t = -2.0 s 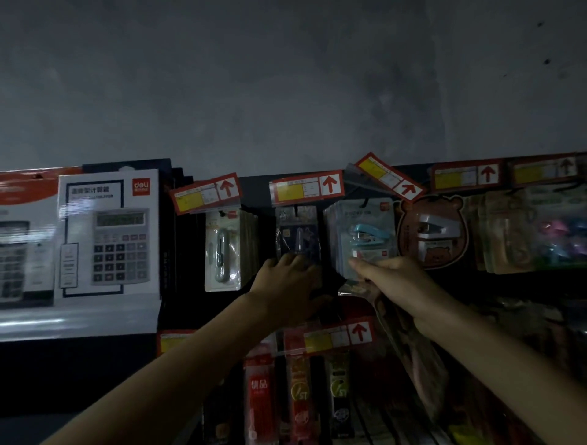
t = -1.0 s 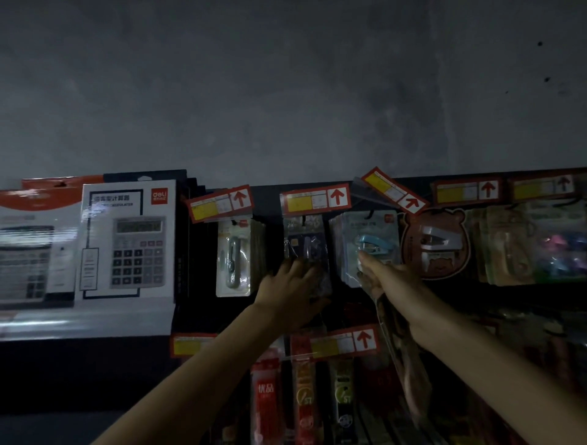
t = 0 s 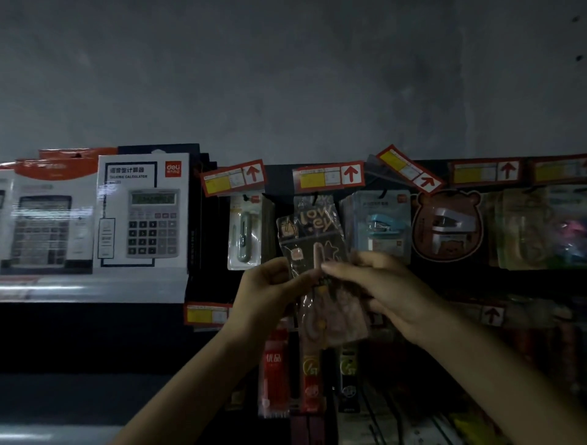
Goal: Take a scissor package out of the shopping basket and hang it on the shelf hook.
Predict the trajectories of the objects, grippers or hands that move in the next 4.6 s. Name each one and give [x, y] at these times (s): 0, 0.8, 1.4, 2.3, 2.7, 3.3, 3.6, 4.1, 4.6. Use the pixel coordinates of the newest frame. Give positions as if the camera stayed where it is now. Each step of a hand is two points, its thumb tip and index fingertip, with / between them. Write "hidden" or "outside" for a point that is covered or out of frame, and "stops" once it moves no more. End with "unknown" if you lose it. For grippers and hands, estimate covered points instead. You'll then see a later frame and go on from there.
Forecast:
pink scissors package: [323, 278] [342, 263] [330, 243] [325, 238] [328, 242] [327, 243] [323, 243] [319, 241] [313, 235]
red and yellow price tag holder: [328, 176] [330, 174] [325, 155] [326, 156] [328, 177] stops
left hand: [317, 274]/[315, 278] [303, 203]/[307, 164] [301, 152]/[294, 150] [299, 156]/[293, 151] [294, 197]/[296, 184] [306, 273]/[304, 274] [306, 272]/[298, 273] [305, 276]/[293, 252] [309, 272]/[310, 266]
right hand: [324, 264]/[325, 268] [342, 256]/[341, 253] [331, 229]/[330, 228] [326, 231]/[323, 230] [326, 232]/[323, 233] [344, 269]/[329, 254] [335, 264]/[351, 246] [317, 275]/[330, 263] [325, 271]/[318, 255]

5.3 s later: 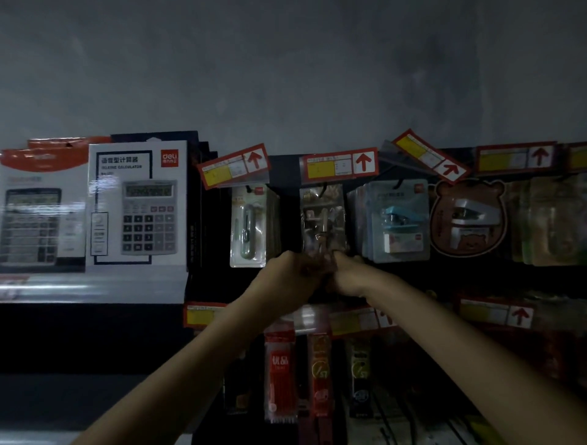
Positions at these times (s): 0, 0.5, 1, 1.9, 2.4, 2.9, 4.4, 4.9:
left hand: [321, 274]/[324, 277] [297, 336]/[283, 295] [294, 348]/[277, 292] [290, 330]/[282, 291] [329, 281]/[315, 276] [336, 285]/[322, 267] unknown
right hand: [316, 278]/[322, 256] [306, 278]/[306, 273] [286, 275]/[303, 274] [303, 270]/[311, 271] [332, 290]/[333, 284] [339, 287]/[339, 272] unknown

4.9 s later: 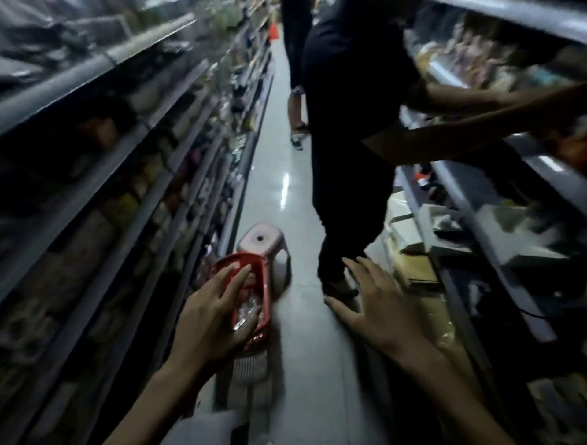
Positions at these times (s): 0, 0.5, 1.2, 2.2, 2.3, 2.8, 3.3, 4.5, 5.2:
teal scissors package: hidden hidden hidden hidden hidden hidden [251, 298] [255, 262] [257, 263]
left hand: [254, 310]/[243, 268] [188, 317]/[172, 292] [236, 285]/[220, 276] [255, 304]/[246, 303] [256, 305]/[248, 305] [255, 307]/[244, 304] [248, 302]/[245, 302] [252, 304]/[249, 306] [256, 308]/[252, 310]
right hand: [328, 296]/[344, 261] [232, 298]/[243, 266] [256, 260]/[255, 247] [260, 285]/[260, 279] [260, 284]/[262, 280] [261, 283]/[262, 281] [260, 283]/[264, 282] [254, 266]/[259, 267] [256, 267]/[262, 267]

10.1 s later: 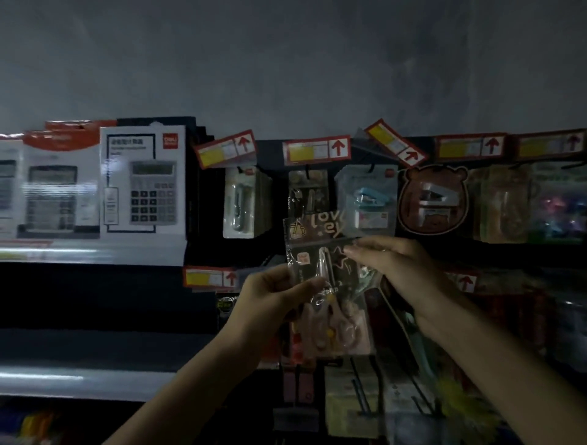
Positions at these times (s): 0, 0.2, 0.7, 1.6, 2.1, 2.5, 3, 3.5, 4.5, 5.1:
pink scissors package: [327, 284] [285, 267] [302, 235] [297, 200] [297, 197] [298, 201] [291, 203] [290, 202] [293, 205] [301, 205]
teal scissors package: [411, 335] [379, 311] [378, 272] [354, 235] [349, 233] [349, 235] [350, 238] [391, 284] [374, 285] [389, 295]
red and yellow price tag holder: [316, 150] [316, 150] [316, 150] [317, 129] [319, 132] [319, 144] [317, 150] stops
left hand: [322, 279]/[321, 278] [300, 255]/[305, 258] [287, 191]/[288, 189] [287, 128]/[287, 128] [285, 137]/[287, 135] [284, 155]/[287, 137] [290, 222]/[289, 233] [293, 219]/[290, 231] [294, 236]/[293, 221] [296, 243]/[296, 237]
right hand: [346, 245]/[345, 251] [326, 229]/[325, 235] [328, 191]/[330, 203] [315, 165]/[318, 176] [312, 166]/[315, 176] [315, 169]/[319, 176] [314, 174]/[317, 182] [321, 234]/[326, 242] [318, 237]/[322, 239] [327, 236]/[327, 244]

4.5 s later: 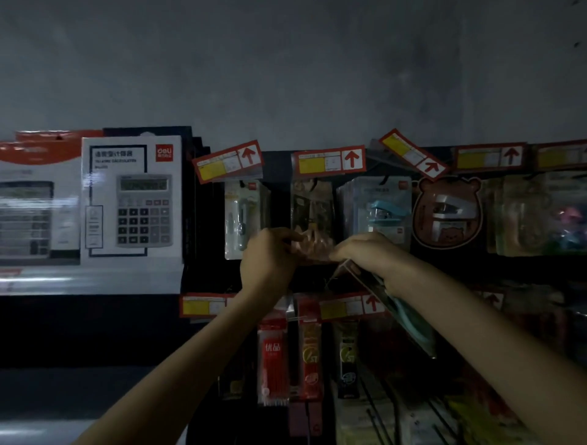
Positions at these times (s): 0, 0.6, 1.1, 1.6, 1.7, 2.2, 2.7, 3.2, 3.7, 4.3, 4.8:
pink scissors package: [313, 223] [319, 222] [317, 222] [326, 221] [327, 221] [306, 218] [306, 218] [306, 218] [306, 218] hidden hidden
teal scissors package: [396, 307] [417, 320] [425, 323] [416, 321] [406, 316] [355, 291] [345, 276] [343, 252] [341, 244] [326, 226] [324, 227]
red and yellow price tag holder: [329, 161] [329, 161] [329, 161] [329, 161] [329, 161] [329, 161] [329, 161] [329, 161] [330, 157] [328, 147] [330, 148]
left hand: [303, 254]/[301, 238] [303, 261]/[302, 254] [301, 261]/[304, 261] [321, 243]/[318, 250] [322, 246]/[320, 249] [315, 235]/[327, 262] [312, 237]/[317, 244] [302, 193]/[305, 195] [300, 162]/[303, 171] [300, 135]/[301, 154] [299, 137]/[300, 158]
right hand: [331, 255]/[334, 257] [343, 255]/[343, 263] [357, 252]/[358, 266] [363, 245]/[365, 266] [369, 242]/[364, 256] [355, 226]/[347, 238] [340, 212]/[341, 230] [336, 207]/[341, 205] [339, 206]/[333, 202] [328, 189]/[323, 191] [326, 189]/[322, 194]

